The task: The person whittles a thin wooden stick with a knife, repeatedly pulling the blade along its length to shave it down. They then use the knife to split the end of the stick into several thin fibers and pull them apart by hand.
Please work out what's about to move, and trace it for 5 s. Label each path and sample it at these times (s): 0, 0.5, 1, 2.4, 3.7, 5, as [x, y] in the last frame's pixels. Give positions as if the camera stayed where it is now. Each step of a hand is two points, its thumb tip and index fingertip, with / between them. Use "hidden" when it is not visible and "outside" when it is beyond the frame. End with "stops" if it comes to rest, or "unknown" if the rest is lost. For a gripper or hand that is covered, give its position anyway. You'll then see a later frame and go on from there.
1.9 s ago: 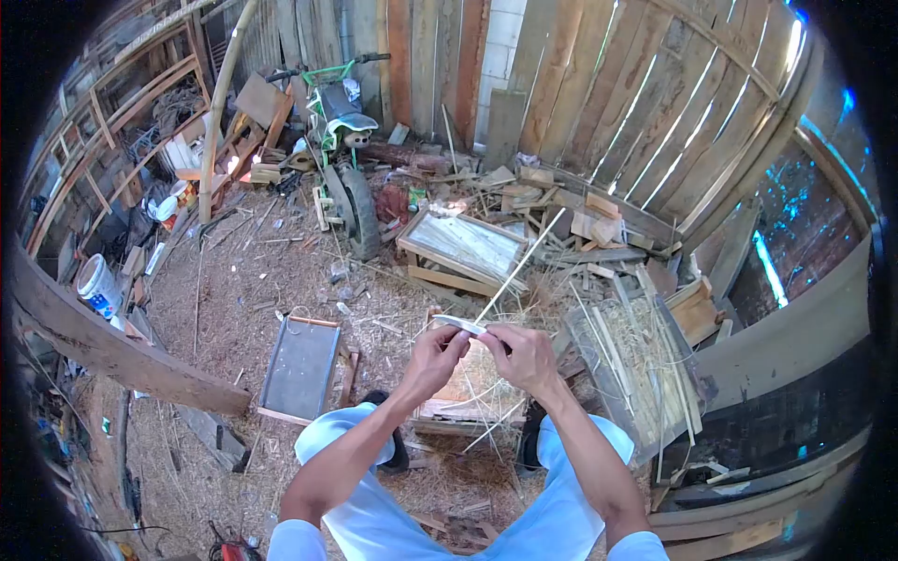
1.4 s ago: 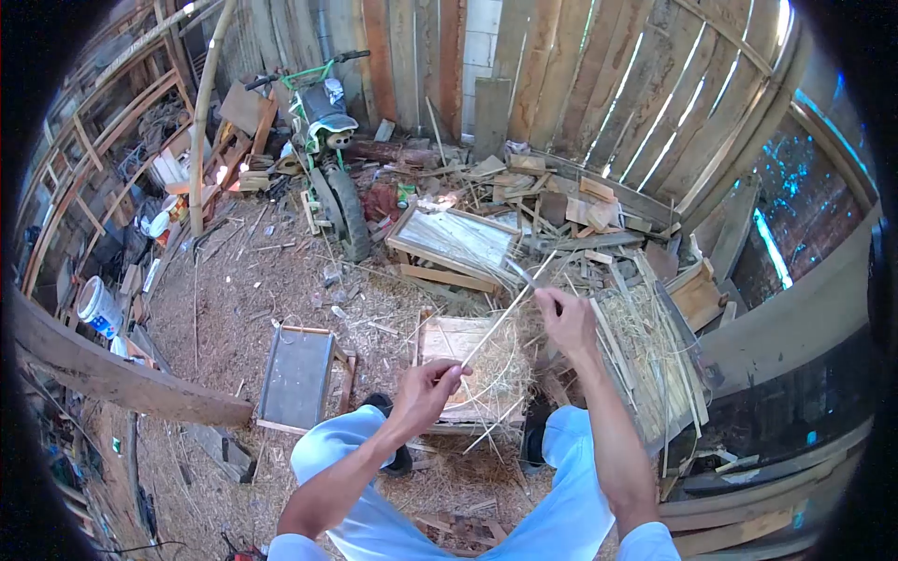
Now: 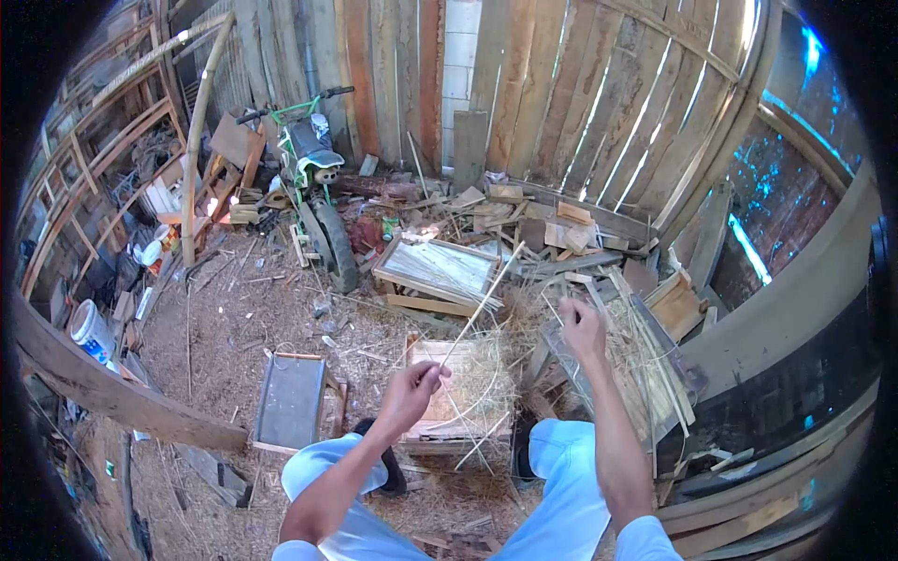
thin wooden stick: [483, 304] [493, 292] [502, 330] [484, 296] [401, 319] [488, 305]
small knife: [570, 302] [481, 342] [583, 294] [493, 324] [495, 363] [512, 328]
left hand: [437, 369]/[447, 374] [452, 355]/[459, 361] [449, 386]/[456, 392] [448, 361]/[450, 346] [390, 309]/[385, 302] [453, 353]/[458, 352]
right hand: [567, 297]/[564, 299] [484, 345]/[491, 341] [575, 286]/[576, 288] [498, 325]/[504, 321] [474, 373]/[481, 366] [518, 336]/[524, 335]

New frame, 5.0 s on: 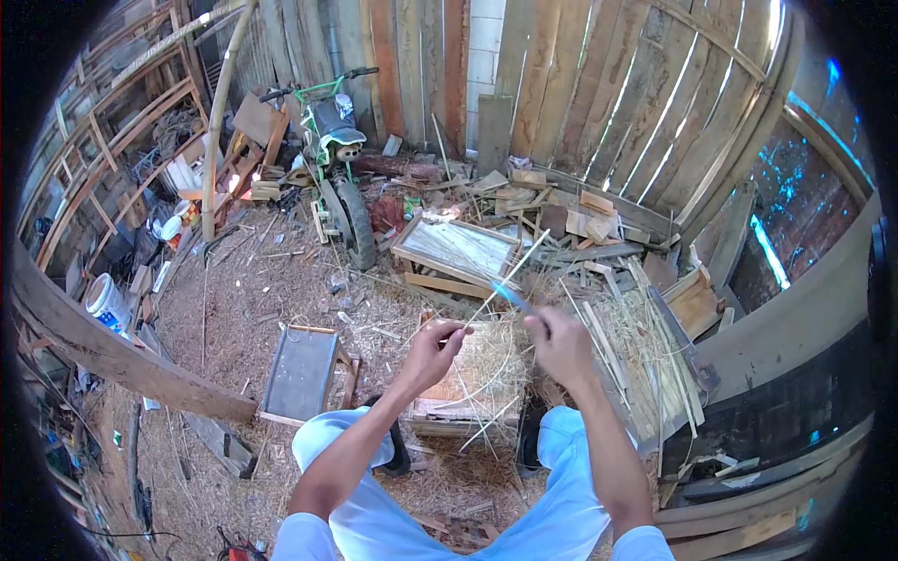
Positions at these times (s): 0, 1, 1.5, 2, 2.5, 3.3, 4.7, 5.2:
thin wooden stick: [502, 283] [518, 312] [481, 284] [492, 283] [496, 301] [484, 286] [472, 328] [486, 363]
small knife: [525, 307] [548, 295] [571, 294] [485, 339] [526, 299] [486, 343] [491, 340] [583, 284]
left hand: [464, 330]/[469, 329] [492, 354]/[495, 357] [458, 334]/[468, 328] [459, 343]/[470, 345] [469, 351]/[480, 343] [453, 344]/[463, 325] [456, 350]/[469, 336] [475, 375]/[491, 362]
right hand: [530, 314]/[536, 315] [548, 293]/[562, 307] [566, 289]/[563, 288] [491, 346]/[491, 330] [530, 308]/[532, 300] [491, 344]/[490, 330] [494, 346]/[495, 332] [578, 279]/[579, 275]

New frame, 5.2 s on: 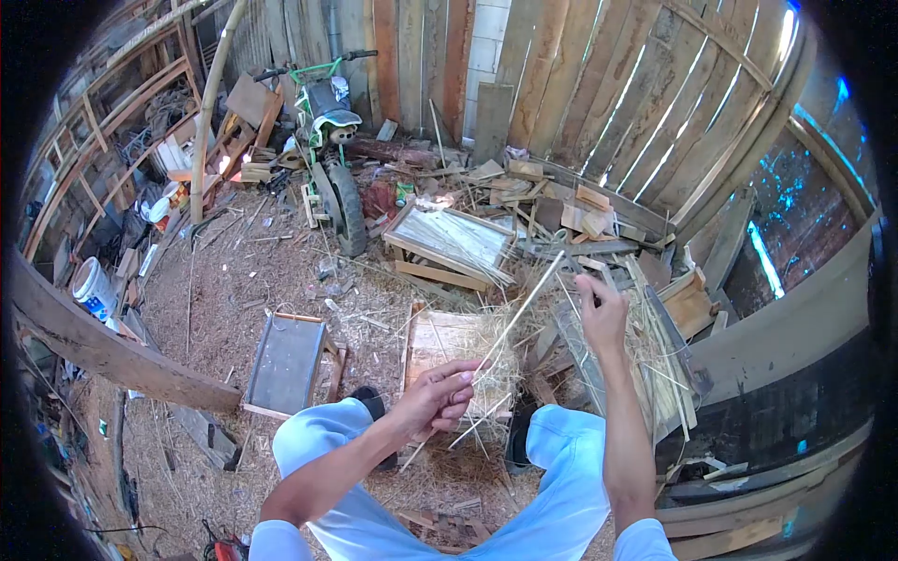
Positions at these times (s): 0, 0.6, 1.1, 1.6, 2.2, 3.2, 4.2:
thin wooden stick: [484, 362] [471, 330] [475, 358] [472, 340] [486, 356] [482, 359] [453, 380]
small knife: [586, 282] [490, 334] [547, 274] [474, 351] [528, 306] [528, 301] [488, 341]
left hand: [473, 375]/[489, 361] [457, 348]/[468, 333] [469, 365]/[483, 350] [459, 352]/[471, 335] [474, 369]/[489, 357] [469, 371]/[486, 358] [466, 348]/[477, 336]
right hand: [582, 277]/[583, 272] [492, 343]/[492, 330] [553, 281]/[551, 274] [483, 355]/[485, 345] [536, 313]/[537, 309] [537, 310]/[537, 305] [492, 344]/[494, 334]

